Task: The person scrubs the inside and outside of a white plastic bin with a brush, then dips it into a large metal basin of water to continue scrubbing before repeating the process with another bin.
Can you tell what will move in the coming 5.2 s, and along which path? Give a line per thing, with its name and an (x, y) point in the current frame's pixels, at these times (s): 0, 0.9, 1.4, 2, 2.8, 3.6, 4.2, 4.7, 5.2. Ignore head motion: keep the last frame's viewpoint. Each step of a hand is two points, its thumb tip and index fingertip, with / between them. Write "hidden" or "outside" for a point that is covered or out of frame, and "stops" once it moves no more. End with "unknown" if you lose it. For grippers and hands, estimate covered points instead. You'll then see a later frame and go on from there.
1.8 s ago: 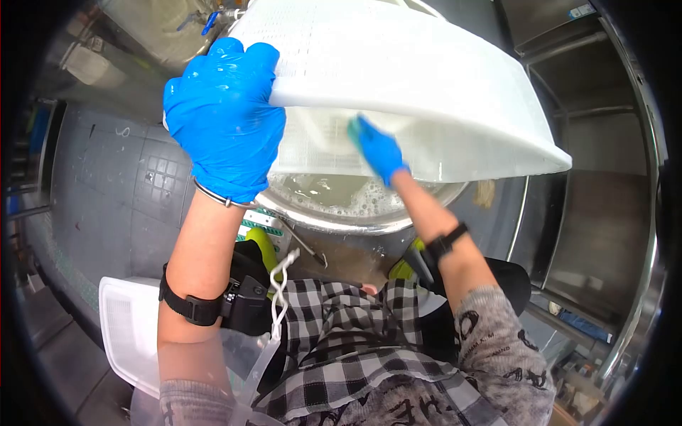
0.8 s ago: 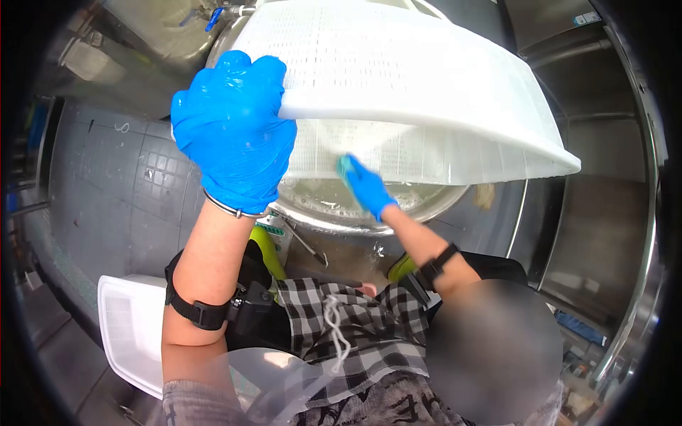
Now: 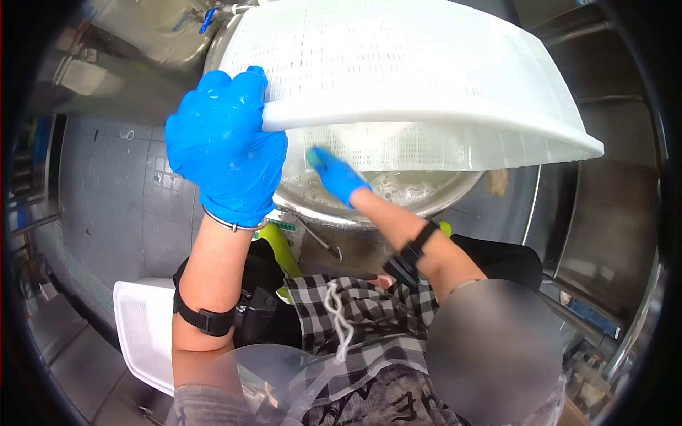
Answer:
white perforated plastic basket: (400, 83) (412, 83) (426, 78) (414, 85) (424, 92) (391, 78) (440, 166) (437, 214) (435, 179)
teal scrub brush: (318, 162) (374, 184) (429, 174) (444, 127) (442, 198) (470, 213) (463, 221) (436, 217) (433, 209)
left hand: (253, 101)/(267, 75) (252, 80)/(270, 52) (242, 77)/(263, 44) (242, 90)/(261, 60) (236, 75)/(231, 24) outside (490, 29)/(522, 14) (435, 177)/(473, 153) (502, 156)/(517, 156)
right hand: (318, 159)/(319, 148) (368, 184)/(371, 174) (434, 147)/(432, 147) (443, 101)/(442, 106) (447, 177)/(447, 173) (480, 208)/(483, 182) (474, 214)/(473, 189) (442, 203)/(440, 187) (438, 195)/(437, 180)

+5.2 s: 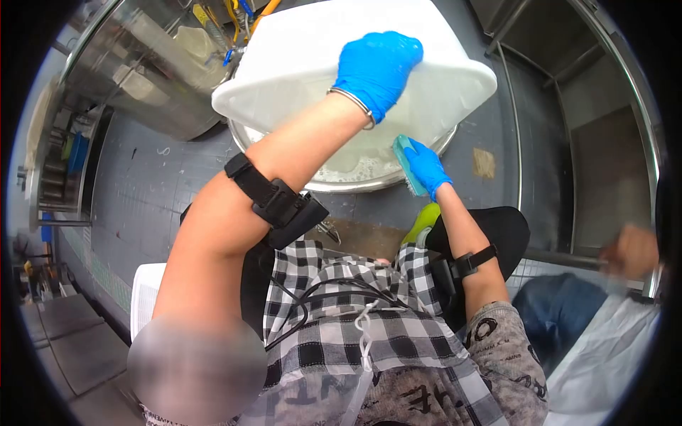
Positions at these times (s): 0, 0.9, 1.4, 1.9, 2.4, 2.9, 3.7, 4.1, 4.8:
white perforated plastic basket: (346, 85) (383, 97) (410, 125) (369, 122) (124, 154) (105, 281) (133, 289) (138, 284) (142, 212)
teal scrub brush: (407, 163) (383, 150) (367, 162) (362, 164) (394, 171) (388, 168) (401, 179) (396, 182) (391, 182)
left hand: (391, 59)/(404, 55) (321, 30)/(337, 23) (327, 34)/(344, 29) outside (32, 205)/(22, 203) (88, 354)/(86, 357) (177, 327)/(174, 328) (172, 317)/(171, 317) (160, 217)/(163, 216)
right hand: (405, 146)/(407, 139) (383, 148)/(381, 140) (366, 162)/(363, 152) (362, 160)/(360, 152) (382, 150)/(384, 149) (372, 148)/(374, 148) (386, 157)/(386, 160) (381, 164)/(381, 164) (380, 162)/(381, 160)

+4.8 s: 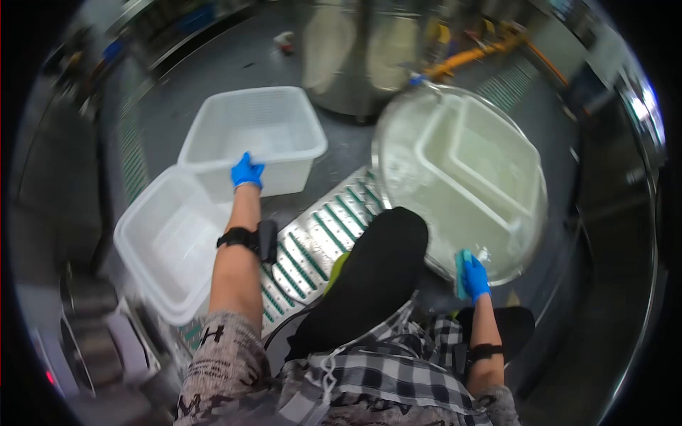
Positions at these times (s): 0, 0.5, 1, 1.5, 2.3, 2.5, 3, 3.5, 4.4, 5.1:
white perforated plastic basket: (254, 136) (283, 150) (305, 136) stops
teal scrub brush: (462, 274) (489, 256) (518, 239) (529, 241) (539, 246) (540, 245) (537, 245) (536, 243) (532, 240) (504, 237)
solid white plastic bin: (494, 154) (494, 154) (494, 154) (494, 162) (501, 170) (502, 167) (474, 165) (454, 166) (449, 195) (437, 204)
left hand: (247, 152)/(249, 153) (286, 178)/(291, 175) (425, 158)/(416, 152) (448, 174)/(448, 170) (494, 144)/(478, 140) (491, 133)/(477, 133) (462, 106)/(452, 109) (433, 106)/(423, 113) (392, 174)/(396, 183) (387, 149)/(391, 157)
right hand: (467, 257)/(464, 254) (496, 248)/(494, 240) (524, 238)/(528, 229) (532, 243)/(536, 236) (541, 249)/(547, 240) (543, 250)/(548, 241) (539, 249)/(546, 239) (538, 247)/(544, 238) (534, 242)/(539, 233) (507, 233)/(511, 224)

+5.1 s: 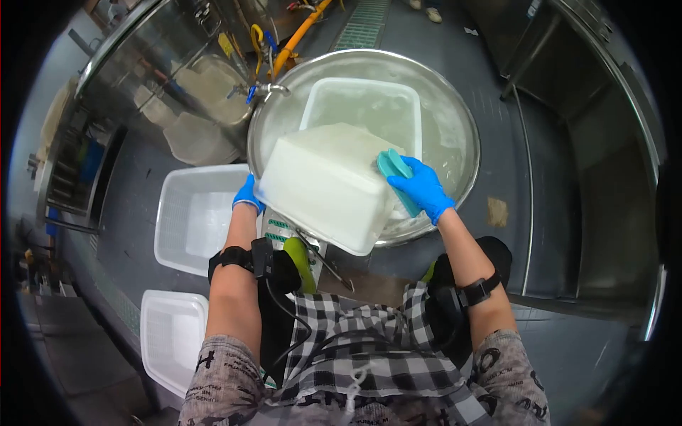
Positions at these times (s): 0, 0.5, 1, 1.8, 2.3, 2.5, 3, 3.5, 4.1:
teal scrub brush: (397, 179) (329, 161) (339, 132) (270, 149) (268, 133) (334, 122) (281, 128) (223, 150) (284, 127)
solid white plastic bin: (330, 186) (309, 186) (300, 187) (300, 190) (293, 195) (292, 193) (289, 202) stops
left hand: (253, 175)/(266, 177) (243, 190)/(257, 193) (236, 200)/(247, 204) (233, 202)/(245, 207) (229, 210)/(240, 216) (225, 209)/(237, 215) stops
right hand: (393, 175)/(400, 159) (328, 163)/(332, 147) (332, 137)/(336, 130) (273, 157)/(274, 143) (270, 139)/(271, 127) (319, 123)/(324, 117) (276, 128)/(278, 120) (229, 157)/(225, 145) (285, 134)/(281, 124)

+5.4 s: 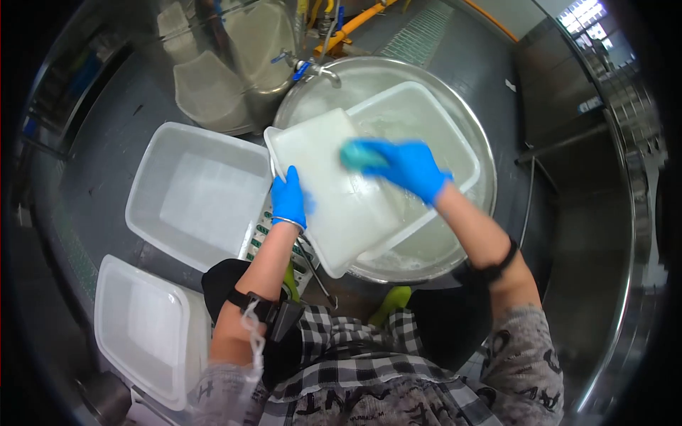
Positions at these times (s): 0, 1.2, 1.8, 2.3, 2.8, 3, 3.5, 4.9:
teal scrub brush: (362, 157) (386, 203) (400, 180) (388, 197) (358, 201) (327, 177) (371, 150) (355, 135)
solid white plastic bin: (336, 190) (331, 196) (309, 194) (313, 191) (319, 187) (320, 187) (323, 184) (318, 184)
left hand: (293, 167)/(299, 173) (271, 221)/(282, 222) (239, 229)/(249, 235) (245, 220)/(253, 229) (254, 215)/(260, 225) stops
right hand: (369, 173)/(364, 146) (383, 207)/(397, 192) (397, 186)/(398, 173) (387, 207)/(381, 187) (358, 214)/(349, 192) (331, 190)/(325, 167) (365, 162)/(367, 145) (350, 143)/(355, 129)

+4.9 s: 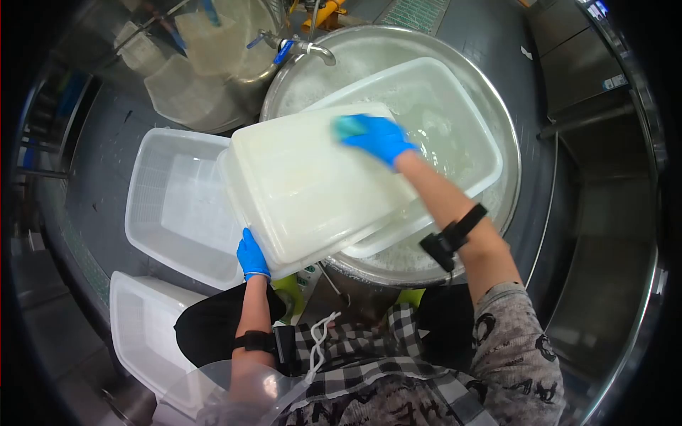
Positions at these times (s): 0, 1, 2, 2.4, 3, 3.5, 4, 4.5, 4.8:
teal scrub brush: (351, 129) (229, 139) (405, 141) (409, 152) (426, 153) (402, 114) (379, 200) (371, 178) (429, 157)
solid white plastic bin: (314, 183) (326, 188) (328, 180) (329, 180) (332, 180) (329, 181) (335, 179) stops
left hand: (245, 228)/(256, 233) (249, 232)/(260, 235) (253, 231)/(265, 233) (255, 228)/(266, 232) (256, 226)/(265, 228) (254, 227)/(266, 231) (264, 223)/(271, 227) stops
right hand: (344, 141)/(350, 120) (234, 153)/(240, 129) (400, 152)/(409, 138) (401, 161)/(410, 148) (417, 162)/(425, 148) (397, 118)/(405, 105) (371, 214)/(380, 192) (369, 192)/(375, 173) (416, 157)/(420, 151)

